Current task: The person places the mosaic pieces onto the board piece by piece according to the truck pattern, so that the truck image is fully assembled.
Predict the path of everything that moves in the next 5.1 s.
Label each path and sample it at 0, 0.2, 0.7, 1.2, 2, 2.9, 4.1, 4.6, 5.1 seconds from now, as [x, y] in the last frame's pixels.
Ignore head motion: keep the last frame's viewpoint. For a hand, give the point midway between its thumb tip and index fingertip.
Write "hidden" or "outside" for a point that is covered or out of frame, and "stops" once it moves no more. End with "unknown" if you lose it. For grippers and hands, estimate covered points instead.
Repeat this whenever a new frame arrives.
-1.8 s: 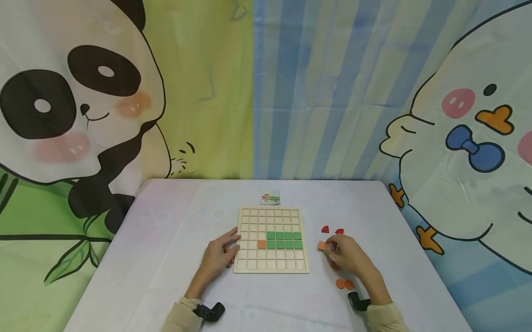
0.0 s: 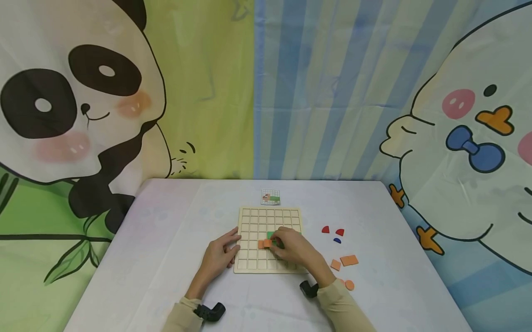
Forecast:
orange square tile: [268, 243] [263, 244] [256, 244] stops
right hand: [268, 246] [264, 247] [256, 246] [254, 246] [253, 246] [262, 248] [327, 266] [336, 271] [337, 272]

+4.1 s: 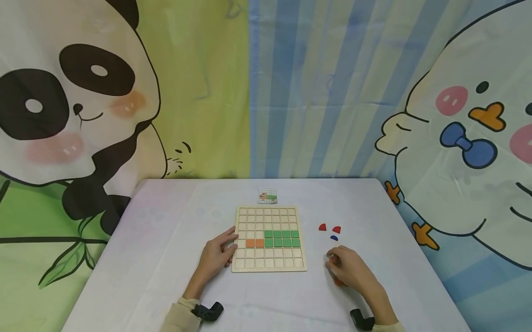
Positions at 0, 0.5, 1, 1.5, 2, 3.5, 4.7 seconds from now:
orange square tile: hidden [333, 263] [333, 262] [328, 258] [312, 251] [266, 244] [243, 243]
right hand: [325, 264] [333, 269] [334, 269] [329, 263] [313, 255] [266, 247] [242, 244]

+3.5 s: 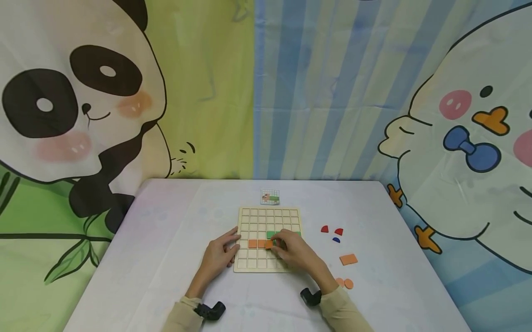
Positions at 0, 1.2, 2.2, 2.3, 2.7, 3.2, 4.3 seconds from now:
orange square tile: [269, 244] [245, 243] stops
right hand: [269, 248] [245, 245] [244, 244] [245, 245] [262, 247] [293, 250] [349, 261]

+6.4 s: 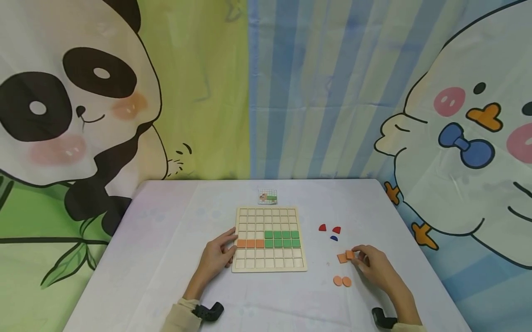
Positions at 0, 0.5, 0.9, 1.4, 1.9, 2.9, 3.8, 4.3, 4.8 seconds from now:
orange square tile: [350, 255] [334, 250] [321, 249] [304, 245] [290, 240] [264, 235] stops
right hand: [350, 259] [335, 254] [321, 253] [304, 249] [289, 243] [263, 239] [258, 236] [258, 236] [264, 237]

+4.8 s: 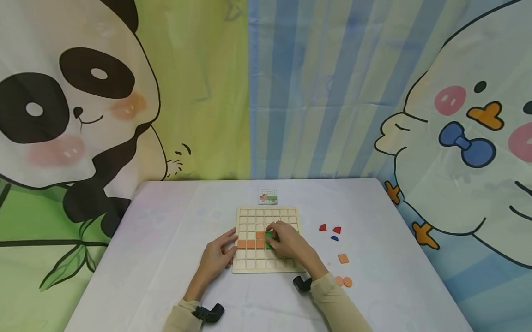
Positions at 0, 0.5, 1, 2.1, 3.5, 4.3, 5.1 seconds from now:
orange square tile: [343, 258] [343, 258] hidden [343, 258] [326, 250] [305, 244] [290, 238]
right hand: [264, 238] [291, 243] [327, 246] [344, 263] [328, 254] [305, 247] [288, 241]

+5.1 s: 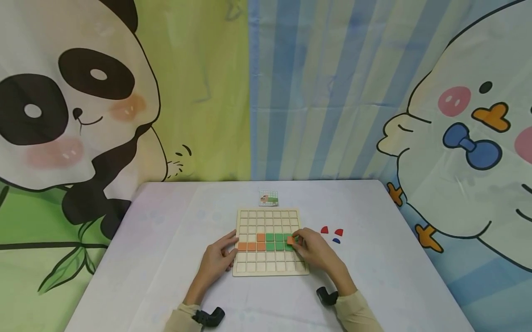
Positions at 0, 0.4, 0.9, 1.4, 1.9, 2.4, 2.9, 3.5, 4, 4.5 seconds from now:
orange square tile: [291, 241] [281, 236] [272, 233] [267, 230] [262, 228] stops
right hand: [290, 244] [280, 239] [271, 236] [265, 232] [259, 230] [259, 230] [261, 231] [293, 229] [318, 231] [325, 233]

